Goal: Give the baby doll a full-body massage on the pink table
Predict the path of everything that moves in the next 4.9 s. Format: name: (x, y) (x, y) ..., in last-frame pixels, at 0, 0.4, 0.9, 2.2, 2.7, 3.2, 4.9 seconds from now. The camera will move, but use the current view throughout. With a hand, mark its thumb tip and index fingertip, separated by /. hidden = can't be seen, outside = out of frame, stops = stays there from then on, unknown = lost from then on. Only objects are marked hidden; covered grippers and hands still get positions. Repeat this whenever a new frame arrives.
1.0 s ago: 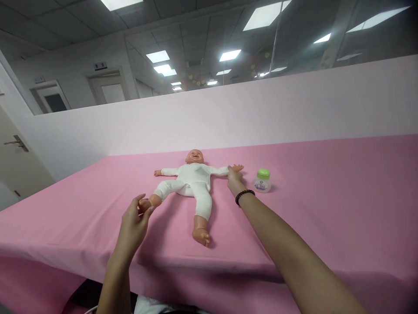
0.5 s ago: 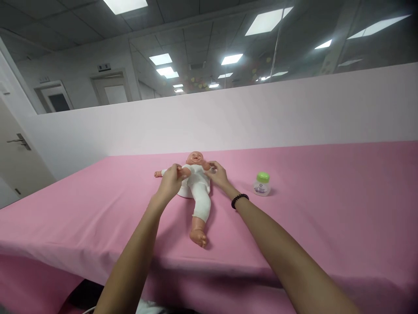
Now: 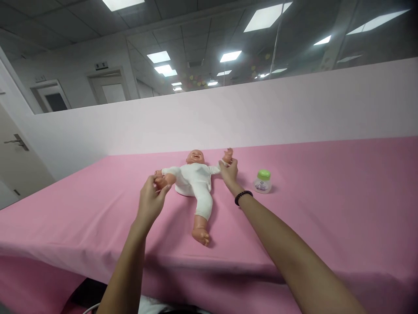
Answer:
left hand: (170, 187)/(165, 183) (174, 186)/(171, 183) (176, 183)/(172, 179) (164, 170)/(158, 170) (185, 163)/(181, 158) (170, 165)/(163, 162) unknown
right hand: (220, 162)/(225, 158) (212, 165)/(216, 159) (202, 170)/(201, 162) (192, 232)/(206, 211) (202, 175)/(202, 166) (216, 214)/(213, 206) (215, 223)/(211, 221)

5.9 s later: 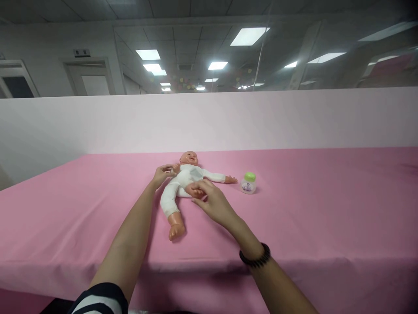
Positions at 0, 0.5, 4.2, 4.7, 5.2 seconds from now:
baby doll with white cloth body: (185, 181) (187, 180) (205, 176) (194, 185) (192, 184)
left hand: (176, 174)/(173, 166) (158, 163)/(156, 163) unknown
right hand: (194, 198)/(193, 195) (212, 228)/(208, 222) (192, 131)/(214, 128) (186, 159)/(204, 159) (183, 160)/(198, 158)

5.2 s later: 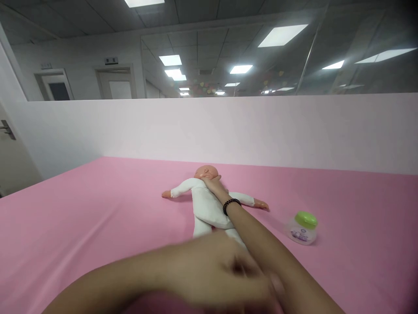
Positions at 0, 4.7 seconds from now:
left hand: (253, 250)/(246, 272) (206, 193)/(206, 195)
right hand: (202, 176)/(220, 175) (215, 196)/(215, 197)

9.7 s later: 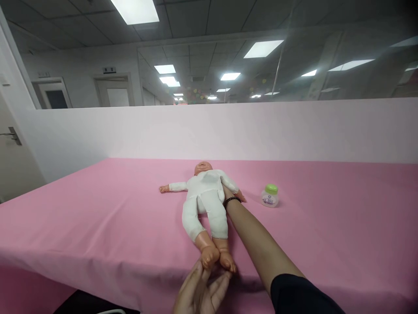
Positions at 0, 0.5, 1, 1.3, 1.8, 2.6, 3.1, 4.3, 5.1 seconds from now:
left hand: (200, 262)/(214, 257) outside/(205, 253) (208, 164)/(203, 160) (203, 162)/(198, 160) (204, 165)/(203, 163) stops

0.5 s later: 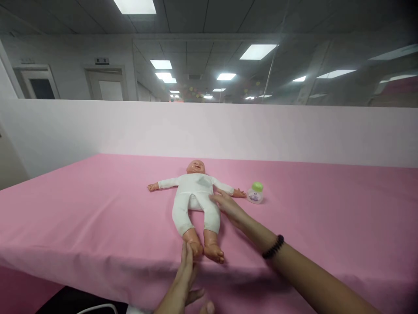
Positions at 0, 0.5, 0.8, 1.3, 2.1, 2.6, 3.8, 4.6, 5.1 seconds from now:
left hand: (208, 304)/(191, 245) (198, 162)/(194, 157) (194, 159)/(190, 157) (195, 162)/(195, 161) (196, 163)/(195, 161) (196, 163)/(195, 161) (197, 163)/(195, 161) (196, 163)/(195, 161) (196, 172)/(196, 160)
right hand: (208, 193)/(208, 186) (208, 162)/(208, 162) (200, 159)/(199, 159) (199, 162)/(199, 160) (200, 163)/(199, 160) (200, 164)/(199, 160) (200, 164)/(199, 160) (200, 164)/(200, 160) (198, 170)/(201, 159)

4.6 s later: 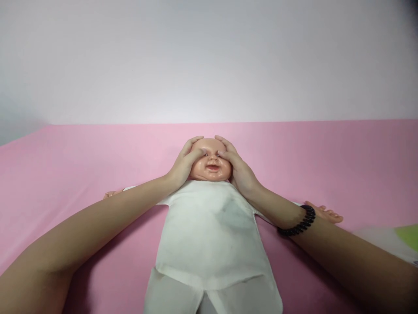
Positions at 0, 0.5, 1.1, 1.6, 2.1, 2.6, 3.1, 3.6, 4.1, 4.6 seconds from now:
left hand: (207, 149)/(204, 138) (208, 177)/(205, 137) (208, 178)/(206, 136) (208, 178)/(206, 136) (207, 178)/(206, 136) (208, 179)/(206, 136) (209, 179)/(207, 136) (213, 171)/(208, 137) stops
right hand: (218, 151)/(215, 136) (215, 175)/(220, 134) (214, 176)/(219, 134) (214, 174)/(220, 134) (215, 174)/(220, 133) (215, 175)/(220, 134) (216, 174)/(219, 134) (212, 172)/(223, 132) (214, 167)/(219, 135) (215, 167)/(219, 135)

